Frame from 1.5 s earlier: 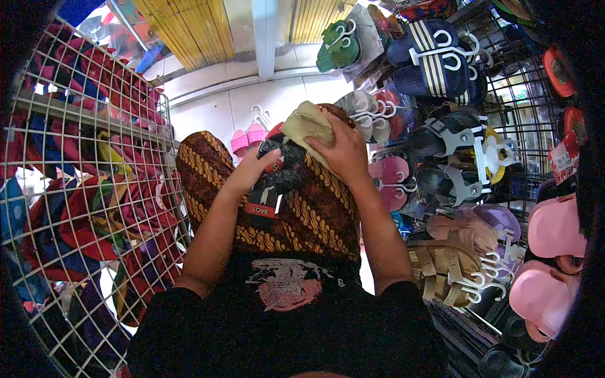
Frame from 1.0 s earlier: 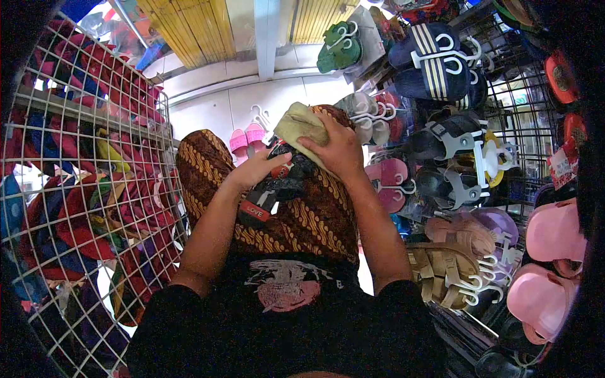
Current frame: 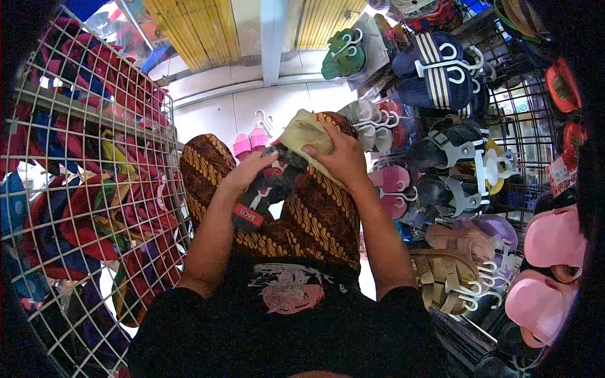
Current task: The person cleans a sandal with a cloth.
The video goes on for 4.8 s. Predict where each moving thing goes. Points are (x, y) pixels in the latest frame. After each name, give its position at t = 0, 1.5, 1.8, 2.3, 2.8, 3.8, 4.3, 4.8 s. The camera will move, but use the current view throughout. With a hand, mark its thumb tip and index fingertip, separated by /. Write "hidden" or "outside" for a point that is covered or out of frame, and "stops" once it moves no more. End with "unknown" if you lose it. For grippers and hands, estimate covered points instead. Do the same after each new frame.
black and red LOVE sandal: (272, 181) (279, 185) (274, 184) (282, 191) (281, 183) (270, 181) (263, 159) (254, 150)
left hand: (277, 154)/(284, 165) (286, 161)/(290, 164) (281, 158)/(287, 164) (294, 172)/(283, 175) (288, 163)/(291, 166) (274, 149)/(285, 167) (247, 131)/(271, 136) (224, 131)/(255, 120)
right hand: (306, 151)/(321, 126) (304, 150)/(315, 119) (307, 151)/(312, 123) (307, 152)/(316, 120) (309, 148)/(322, 118) (309, 148)/(324, 122) (314, 136)/(330, 118) (307, 145)/(317, 119)

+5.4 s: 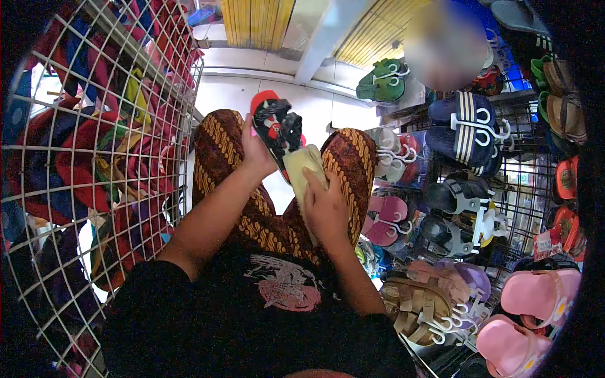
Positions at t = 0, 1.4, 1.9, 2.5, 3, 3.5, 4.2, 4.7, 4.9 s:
black and red LOVE sandal: (277, 132) (279, 137) (265, 131) (263, 129) (272, 134) (303, 160) (310, 169) (304, 165) (305, 169)
folded beige cloth: (306, 175) (302, 170) (306, 168) (301, 165) (355, 186) (387, 182) (307, 203) (325, 190) (331, 188)
left hand: (251, 112)/(285, 105) (250, 117)/(281, 109) (237, 115)/(268, 105) (231, 114)/(261, 102) (239, 109)/(272, 105) (275, 129)/(317, 139) (282, 155)/(325, 159) (280, 155)/(315, 159) (275, 162)/(315, 157)
right hand: (309, 189)/(309, 169) (292, 198)/(301, 171) (295, 193)/(305, 167) (291, 191)/(302, 166) (368, 178)/(345, 168) (375, 187)/(393, 172) (308, 223)/(303, 213) (320, 205)/(326, 188) (327, 207)/(326, 190)

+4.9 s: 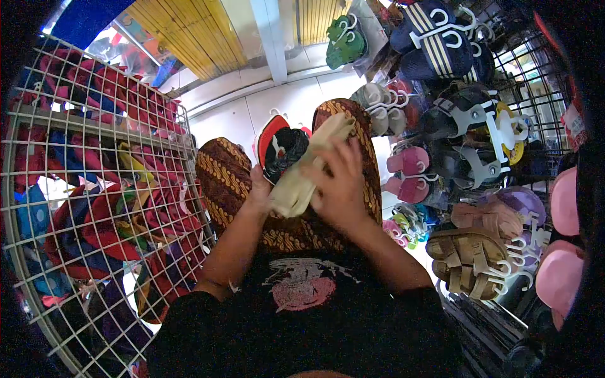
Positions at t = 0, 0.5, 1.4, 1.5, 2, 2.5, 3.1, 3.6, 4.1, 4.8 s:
black and red LOVE sandal: (285, 159) (284, 157) (281, 150) (284, 152) (299, 175) (307, 207) stops
folded beige cloth: (310, 166) (305, 174) (290, 183) (304, 159) (353, 149) (349, 179) (345, 173) (344, 179) (343, 169) (345, 178)
left hand: (249, 165)/(294, 143) (251, 163)/(290, 141) (252, 151)/(300, 142) (251, 154)/(295, 140) (267, 139)/(310, 145) (316, 167)/(328, 183) (314, 169)/(322, 175) (315, 169)/(325, 182) (314, 171)/(318, 172) (313, 173)/(320, 172)
right hand: (316, 185)/(304, 170) (308, 191)/(302, 180) (298, 197)/(285, 182) (307, 186)/(297, 167) (353, 164)/(378, 130) (348, 197)/(358, 165) (344, 190)/(353, 161) (347, 199)/(345, 169) (342, 183)/(346, 151) (343, 189)/(356, 161)

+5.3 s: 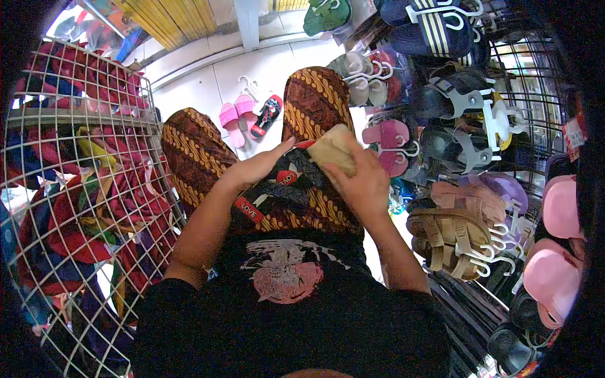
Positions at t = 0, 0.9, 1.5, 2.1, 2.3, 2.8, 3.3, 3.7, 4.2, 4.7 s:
black and red LOVE sandal: (282, 183) (284, 181) (285, 182) (282, 178) (278, 176) (283, 177) (277, 178) (270, 184) (264, 190) (274, 149)
folded beige cloth: (334, 151) (356, 158) (340, 177) (337, 159) (329, 157) (384, 141) (338, 148) (305, 177) (294, 174) (352, 165)
left hand: (290, 144)/(294, 143) (291, 138)/(299, 157) (295, 137)/(298, 158) (292, 152)/(293, 145) (300, 161)/(301, 132) (303, 170)/(302, 135) (299, 160)/(303, 131) (295, 159)/(296, 121) (292, 161)/(296, 128) (264, 112)/(277, 109)
right hand: (328, 169)/(352, 137) (362, 179)/(354, 143) (358, 190)/(342, 161) (340, 172)/(347, 140) (333, 169)/(341, 138) (371, 134)/(389, 108) (304, 147)/(307, 113) (304, 154)/(287, 133) (298, 151)/(280, 129) (344, 181)/(351, 165)

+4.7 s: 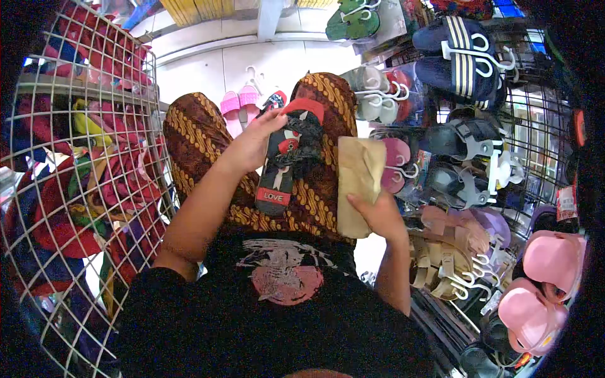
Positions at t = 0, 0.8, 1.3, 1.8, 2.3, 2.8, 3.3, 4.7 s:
black and red LOVE sandal: (287, 155) (269, 139) (269, 138) (292, 148) (305, 159) (297, 156) (299, 152) (298, 158)
folded beige cloth: (359, 182) (342, 145) (372, 168) (316, 210) (328, 214) (320, 222) (327, 199) (332, 186)
left hand: (284, 116)/(296, 114) (235, 96)/(277, 93) (222, 99)/(272, 95) (245, 112)/(302, 106) (262, 118)/(314, 119) (259, 122)/(304, 119) (263, 118)/(306, 115) (261, 118)/(306, 116)
right hand: (350, 197)/(357, 181) (340, 139)/(348, 143) (362, 181)/(378, 150) (337, 232)/(317, 212) (342, 234)/(327, 217) (336, 239)/(314, 224) (340, 226)/(322, 205) (346, 206)/(329, 182)

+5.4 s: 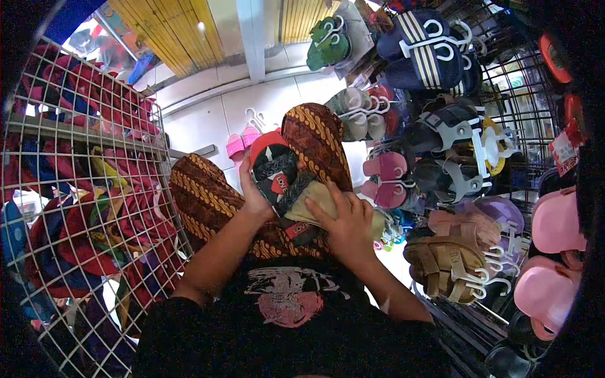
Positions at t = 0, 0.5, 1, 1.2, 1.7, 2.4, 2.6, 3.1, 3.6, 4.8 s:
black and red LOVE sandal: (283, 186) (281, 188) (284, 185) (283, 185) (287, 184) (285, 184) (288, 183) (289, 189) (269, 182) (300, 223)
folded beige cloth: (321, 206) (325, 219) (290, 224) (315, 194) (299, 217) (293, 195) (298, 189) (281, 194) (312, 190) (336, 187)
left hand: (244, 154)/(283, 147) (238, 164)/(289, 157) (243, 167)/(289, 163) (250, 158)/(295, 150) (250, 158)/(291, 152) (251, 155)/(295, 156) (252, 153)/(298, 160) (255, 154)/(295, 155) (231, 146)/(275, 145) (307, 180)/(319, 191)
right hand: (333, 226)/(308, 201) (351, 225)/(342, 202) (322, 227)/(304, 207) (339, 202)/(330, 183) (327, 213)/(310, 198) (330, 192)/(323, 167) (335, 193)/(335, 173) (329, 198)/(316, 178) (347, 199)/(344, 181) (338, 206)/(353, 186)

